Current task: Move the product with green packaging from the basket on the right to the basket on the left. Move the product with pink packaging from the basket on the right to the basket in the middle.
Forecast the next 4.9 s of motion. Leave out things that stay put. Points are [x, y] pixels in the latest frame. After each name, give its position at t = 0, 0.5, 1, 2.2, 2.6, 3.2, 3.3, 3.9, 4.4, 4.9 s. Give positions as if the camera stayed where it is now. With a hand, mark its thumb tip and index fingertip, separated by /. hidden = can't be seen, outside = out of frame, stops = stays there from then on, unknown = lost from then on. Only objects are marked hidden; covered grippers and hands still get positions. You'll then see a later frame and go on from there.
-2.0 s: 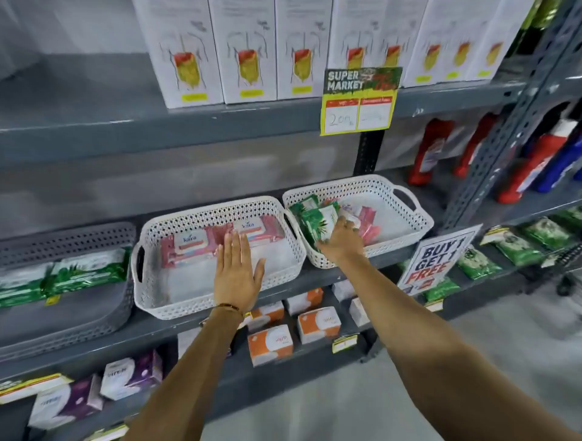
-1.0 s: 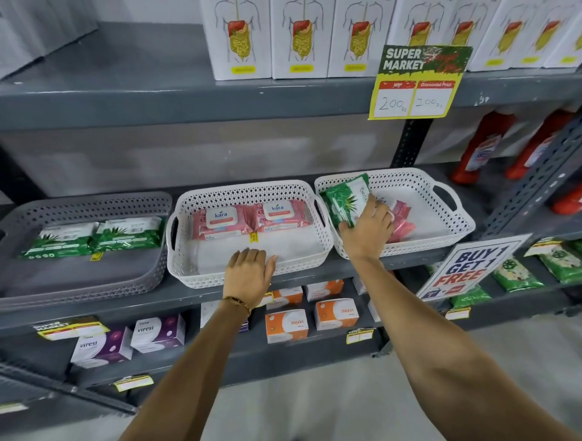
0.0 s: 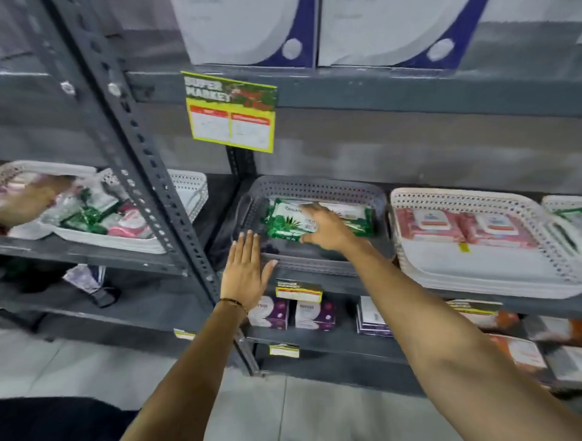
green wipes pack: [293, 221] [277, 236] stops
green wipes pack: [571, 223] [571, 223] [571, 223] [578, 225] outside [492, 192] [433, 202] [339, 244] stops
left hand: [274, 258]/[253, 234] [273, 257]/[253, 239] [396, 270]/[366, 252] [444, 263]/[401, 249] [444, 264]/[402, 249] [387, 270]/[352, 250] [362, 271]/[331, 249] [329, 269]/[304, 245] [448, 286]/[413, 252] [545, 286]/[489, 264]
right hand: [298, 240]/[301, 204] [280, 249]/[280, 215] [429, 211]/[432, 193] outside [578, 237]/outside [493, 219]/[513, 191] [444, 227]/[455, 195] [362, 253]/[340, 228] [483, 226]/[478, 201] outside

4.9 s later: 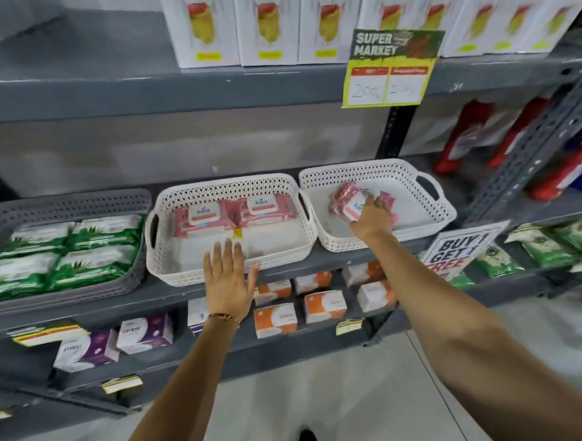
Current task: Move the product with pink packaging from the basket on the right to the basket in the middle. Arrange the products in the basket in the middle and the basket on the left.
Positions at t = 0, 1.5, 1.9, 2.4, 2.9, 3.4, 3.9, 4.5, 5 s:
pink Kara wipes pack: [362, 206] [203, 246] [204, 246] stops
pink Kara wipes pack: [386, 200] [386, 200] [386, 200] [362, 198] [353, 200] [347, 180] [272, 218] [274, 235] [273, 235]
left hand: [257, 259]/[235, 248] [174, 278]/[157, 257] [225, 265]/[210, 240] [331, 233]/[309, 213] [327, 231]/[307, 223] [311, 233]/[291, 218] [217, 254]/[203, 235] [205, 259]/[201, 230] [204, 254]/[202, 230]
right hand: [352, 223]/[373, 195] [211, 258]/[201, 225] [252, 217]/[257, 188] [356, 206]/[369, 186] [364, 212]/[373, 192] [354, 193]/[360, 175] [273, 238]/[268, 208] [261, 242]/[265, 216] [272, 241]/[264, 221]

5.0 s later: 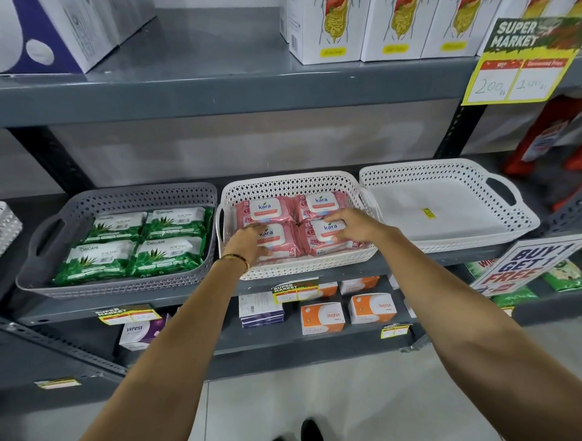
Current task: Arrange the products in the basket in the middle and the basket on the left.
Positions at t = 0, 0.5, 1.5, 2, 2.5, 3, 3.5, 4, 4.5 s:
green wipes pack: [97, 261] [97, 261] [97, 261] [97, 261] [124, 256] [128, 256] [128, 257] [130, 265] [126, 262]
green wipes pack: [166, 255] [166, 255] [166, 255] [166, 255] [163, 255] [167, 256] [168, 255] [179, 259] [178, 256]
left hand: [268, 250]/[265, 226] [271, 251]/[267, 224] [287, 212]/[272, 196] [212, 203]/[197, 184] [108, 260]/[95, 229] [108, 273]/[113, 238] [117, 233]/[107, 209] [137, 236]/[128, 215] [132, 234]/[124, 214]
right hand: [335, 240]/[325, 219] [335, 239]/[326, 214] [312, 212]/[320, 193] [245, 199]/[259, 180] [134, 263]/[161, 232] [151, 272]/[155, 241] [146, 232]/[164, 207] [149, 237]/[169, 214] [147, 236]/[167, 214]

